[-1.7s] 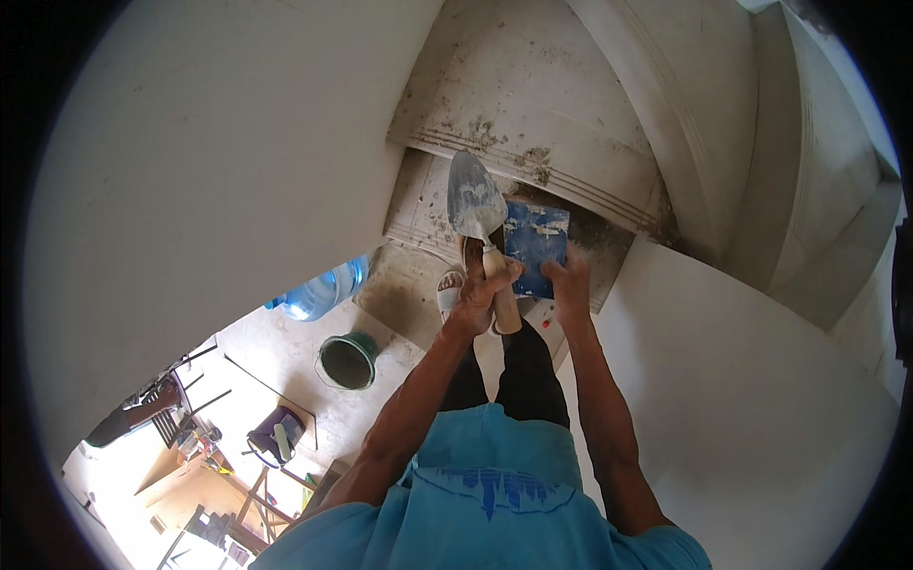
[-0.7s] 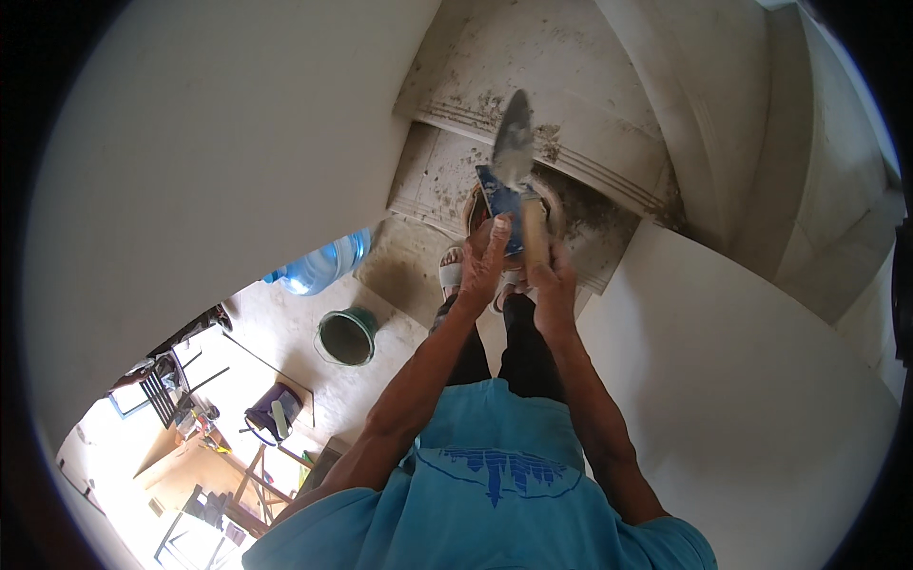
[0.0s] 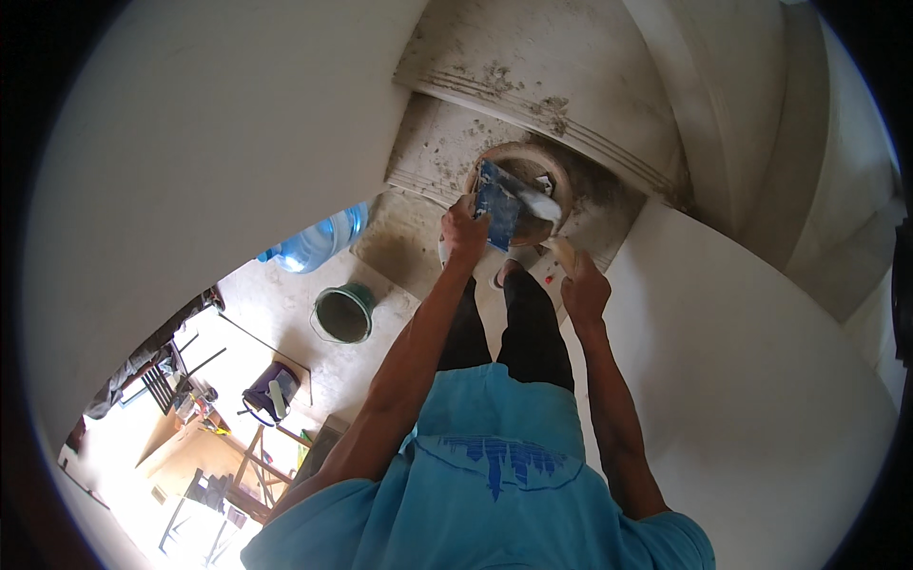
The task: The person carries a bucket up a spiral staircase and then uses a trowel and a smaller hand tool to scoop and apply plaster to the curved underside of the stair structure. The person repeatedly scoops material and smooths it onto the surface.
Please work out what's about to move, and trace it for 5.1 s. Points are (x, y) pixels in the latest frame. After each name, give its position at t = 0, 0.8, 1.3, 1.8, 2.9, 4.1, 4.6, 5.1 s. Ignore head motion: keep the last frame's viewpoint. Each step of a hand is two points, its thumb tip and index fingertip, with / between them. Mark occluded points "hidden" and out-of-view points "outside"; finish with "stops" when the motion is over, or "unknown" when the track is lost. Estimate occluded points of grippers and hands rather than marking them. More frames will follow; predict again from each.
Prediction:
pointed trowel with wooden handle: (544, 211) (539, 222) (538, 215) (531, 218) (533, 218) (531, 224) (514, 231) (563, 191)
blue rectangular plaster scraper: (496, 205) (496, 222) (492, 226) (490, 227) (486, 226) (472, 229) (477, 238) (476, 237)
left hand: (484, 219)/(472, 198) (483, 226)/(480, 217) (478, 232)/(478, 222) (475, 229)/(473, 219) (471, 229)/(471, 216) (457, 231)/(459, 217) (460, 237)/(467, 223) (455, 239)/(467, 227)
right hand: (569, 279)/(575, 255) (559, 281)/(571, 265) (548, 277)/(560, 262) (539, 280)/(551, 265) (547, 274)/(556, 262) (545, 283)/(556, 270) (543, 282)/(551, 267) (541, 265)/(545, 249)

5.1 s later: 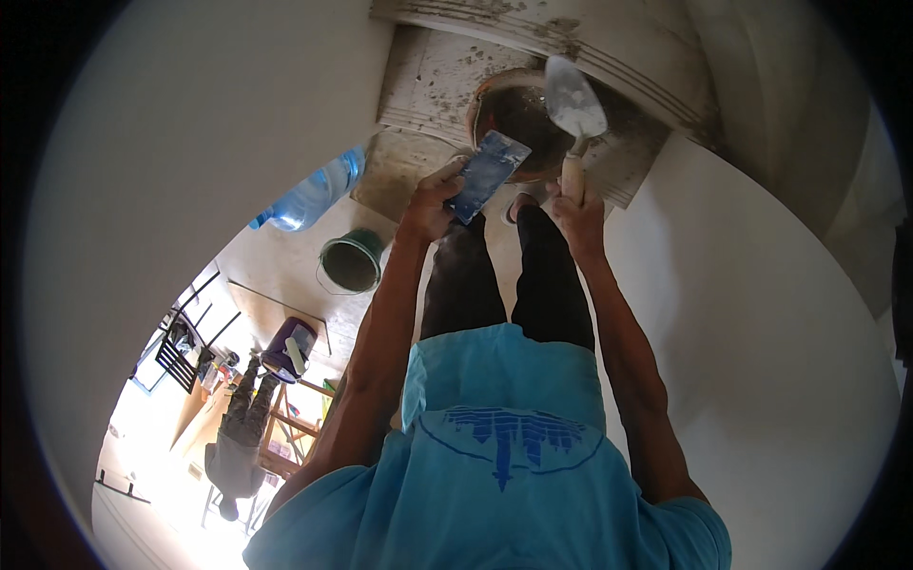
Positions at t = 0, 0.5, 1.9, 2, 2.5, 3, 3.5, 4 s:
pointed trowel with wooden handle: (579, 121) (567, 87) (531, 153) (529, 159) (519, 181) (519, 187) (549, 164) (559, 165)
blue rectangular plaster scraper: (485, 175) (519, 211) (481, 172) (482, 176) (487, 176) (490, 174) (493, 173) (492, 164)
left hand: (462, 180)/(473, 164) (486, 200)/(512, 211) (489, 194)/(497, 180) (488, 195)/(498, 179) (490, 195)/(500, 180) (491, 195)/(495, 179) (489, 199)/(490, 176) (491, 191)/(494, 172)
right hand: (558, 202)/(562, 185) (549, 177)/(551, 158) (541, 222)/(553, 202) (543, 229)/(554, 208) (550, 244)/(558, 227) (551, 245)/(558, 228) (558, 233)/(567, 217) (557, 236)/(566, 221)

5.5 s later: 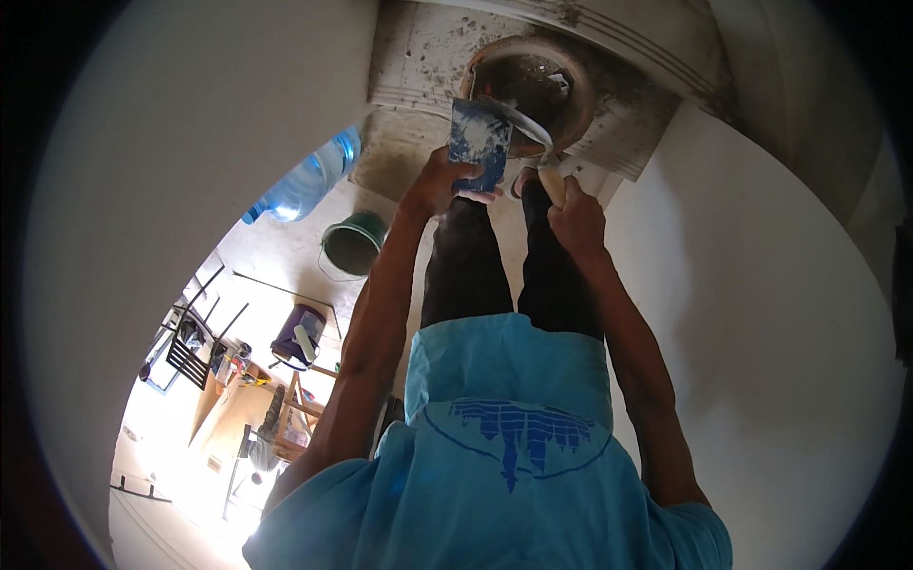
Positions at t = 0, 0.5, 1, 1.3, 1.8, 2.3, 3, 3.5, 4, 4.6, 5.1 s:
pointed trowel with wooden handle: (536, 134) (539, 131) (527, 140) (522, 148) (541, 142) (536, 128) (539, 131) (556, 127) (546, 131) stops

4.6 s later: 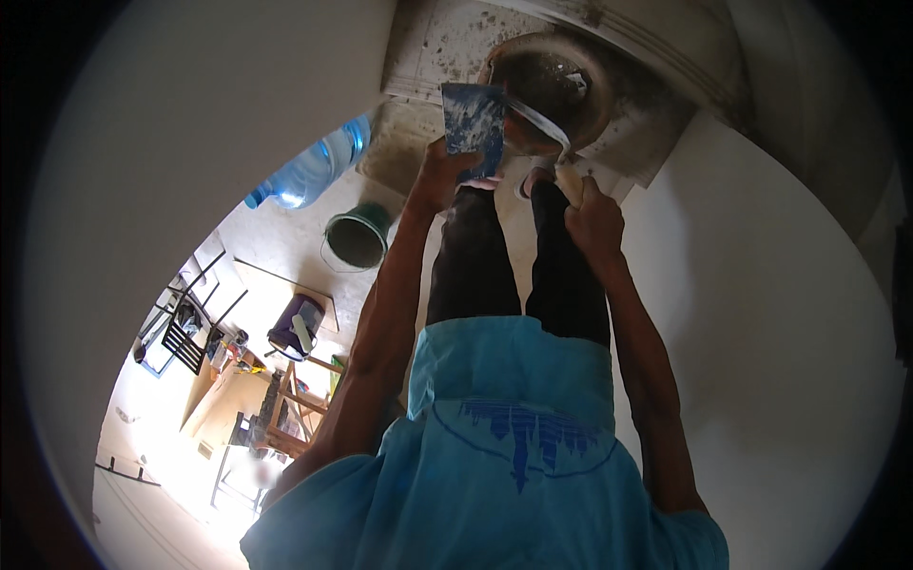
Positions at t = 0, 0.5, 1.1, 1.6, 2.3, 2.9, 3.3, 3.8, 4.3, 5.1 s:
pointed trowel with wooden handle: (553, 133) (555, 130) (552, 137) (565, 135) (546, 137) (570, 131) (557, 133) (536, 153) (532, 156) (539, 144)
blue rectangular plaster scraper: (474, 131) (479, 132) (467, 132) (479, 136) (482, 142) (469, 132) (480, 140) (486, 144) (499, 152) (501, 156)
left hand: (477, 157)/(488, 140) (481, 160)/(490, 141) (472, 157)/(484, 138) (478, 163)/(489, 144) (479, 172)/(484, 150) (465, 166)/(467, 134) (451, 173)/(458, 126) (485, 177)/(457, 124) (484, 186)/(474, 139) (485, 190)/(483, 140)
right hand: (574, 206)/(583, 189) (575, 200)/(586, 183) (575, 209)/(585, 196) (571, 209)/(580, 194) (562, 212)/(567, 194) (575, 214)/(582, 202) (574, 219)/(584, 199) (570, 226)/(577, 210) (567, 230)/(574, 213) (561, 220)/(570, 198)

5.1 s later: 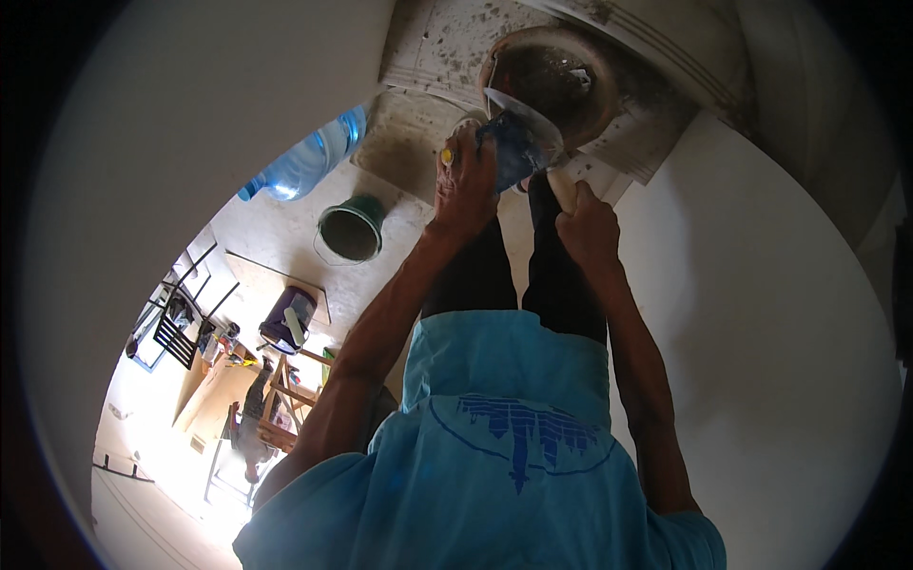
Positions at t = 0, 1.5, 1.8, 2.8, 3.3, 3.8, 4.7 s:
pointed trowel with wooden handle: (545, 140) (554, 133) (539, 132) (546, 92) (545, 94) (596, 110) outside
blue rectangular plaster scraper: (506, 151) (496, 141) (489, 141) (545, 132) (564, 77) (614, 97) (752, 39)
left hand: (489, 185)/(489, 134) (495, 169)/(477, 132) (492, 169)/(474, 129) (536, 182)/(542, 152) (578, 119)/(568, 119) (618, 142)/(602, 119) outside
right hand: (566, 218)/(575, 195) (558, 219)/(564, 200) (556, 222)/(561, 207) (571, 189)/(578, 168) (620, 168)/(635, 131) (631, 139)/(634, 95) (750, 51)/(756, 42)

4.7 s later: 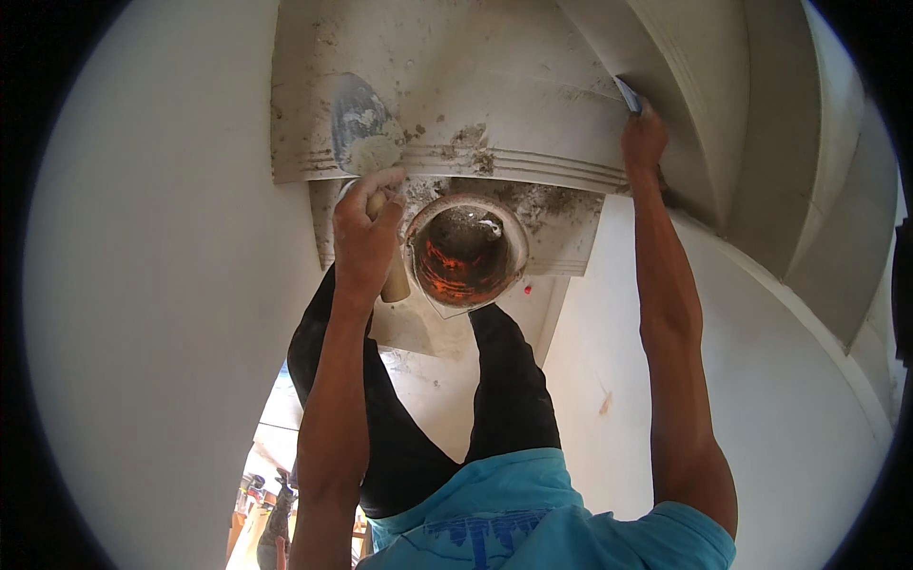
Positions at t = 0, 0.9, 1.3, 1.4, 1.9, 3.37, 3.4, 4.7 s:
pointed trowel with wooden handle: (372, 160) (341, 149) (344, 142) (339, 140) (346, 135) (340, 129) (338, 129) (330, 129)
blue rectangular plaster scraper: (629, 97) (596, 76) (554, 91) (547, 101) (602, 96) (539, 13) (521, 21) (547, 95)
left hand: (399, 203)/(404, 180) (367, 183)/(372, 163) (371, 175)/(373, 156) (369, 173)/(372, 154) (376, 169)/(378, 149) (364, 168)/(371, 149) (364, 168)/(370, 148) (356, 162)/(361, 137)
right hand: (631, 114)/(635, 97) (608, 81)/(611, 84) (561, 105)/(560, 96) (569, 112)/(563, 94) (598, 114)/(599, 112) (539, 26)/(538, 21) (523, 35)/(520, 27) (555, 112)/(544, 86)

